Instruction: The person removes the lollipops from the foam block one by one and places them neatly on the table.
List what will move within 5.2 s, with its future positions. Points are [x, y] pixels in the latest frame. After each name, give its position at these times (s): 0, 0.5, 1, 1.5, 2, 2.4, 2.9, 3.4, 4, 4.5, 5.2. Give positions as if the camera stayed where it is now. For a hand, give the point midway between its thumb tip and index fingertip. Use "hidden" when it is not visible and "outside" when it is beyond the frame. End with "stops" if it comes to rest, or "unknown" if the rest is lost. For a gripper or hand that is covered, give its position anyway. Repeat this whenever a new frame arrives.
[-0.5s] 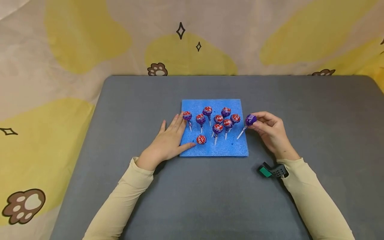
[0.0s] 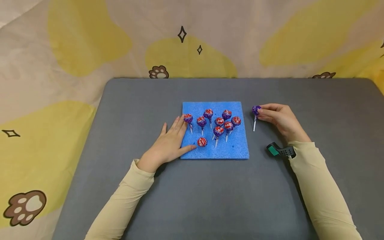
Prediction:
purple wrapped lollipop: [236, 122] [236, 122] [236, 122] [236, 122] [236, 121] [236, 121] [236, 121] [236, 121] [244, 115] [264, 107] [263, 114]
right hand: [257, 109] [255, 111] [256, 111] [240, 114] [233, 121] [234, 122] [234, 121] [234, 121] [243, 114] [263, 105] [262, 109]

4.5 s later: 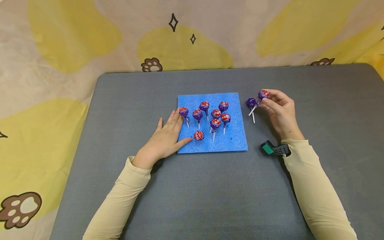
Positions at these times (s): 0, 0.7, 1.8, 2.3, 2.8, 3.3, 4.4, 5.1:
purple wrapped lollipop: [262, 97] [262, 105] stops
right hand: [261, 95] [260, 100] [261, 100] [263, 98] [253, 100] [226, 116] stops

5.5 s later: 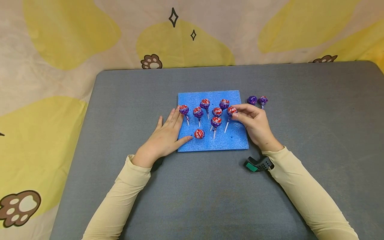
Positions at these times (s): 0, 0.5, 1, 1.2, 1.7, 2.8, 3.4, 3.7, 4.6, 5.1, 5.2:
purple wrapped lollipop: [231, 113] [232, 112] [239, 107] [243, 105] [262, 98] [274, 102] [272, 105] [271, 105] [273, 110] stops
right hand: [231, 111] [233, 110] [239, 105] [243, 103] [262, 95] [274, 98] [271, 99] [270, 100] [281, 95] [243, 99] [231, 101]

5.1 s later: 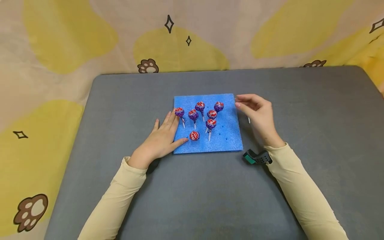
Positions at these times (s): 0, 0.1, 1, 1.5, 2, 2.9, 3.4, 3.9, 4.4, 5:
purple wrapped lollipop: [218, 107] [218, 107] [221, 109] [222, 109] [225, 108] [242, 110] [262, 111] [275, 113] [273, 116] [272, 117]
right hand: [236, 101] [225, 103] [220, 109] [221, 109] [227, 106] [243, 104] [263, 106] [277, 106] [275, 111] [275, 111]

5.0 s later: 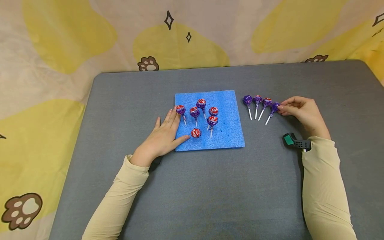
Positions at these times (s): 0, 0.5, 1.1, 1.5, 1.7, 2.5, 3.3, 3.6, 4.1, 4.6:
purple wrapped lollipop: [212, 123] [212, 123] [212, 123] [212, 123] [212, 123] [205, 126] [206, 129] [208, 130] [208, 133] [213, 126]
right hand: [277, 106] [281, 102] [263, 99] [235, 114] [224, 122] [208, 134] [207, 136] [208, 136] [209, 137] [211, 133]

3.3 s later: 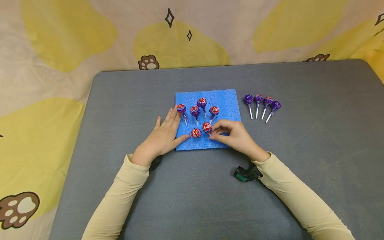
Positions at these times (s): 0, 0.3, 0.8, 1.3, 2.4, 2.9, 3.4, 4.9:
purple wrapped lollipop: [207, 128] [208, 129] [209, 132] [213, 125] [269, 102] [287, 104] [284, 110] [282, 111]
right hand: [208, 136] [209, 136] [209, 136] [212, 132] [265, 111] [283, 113] [280, 117] [282, 110]

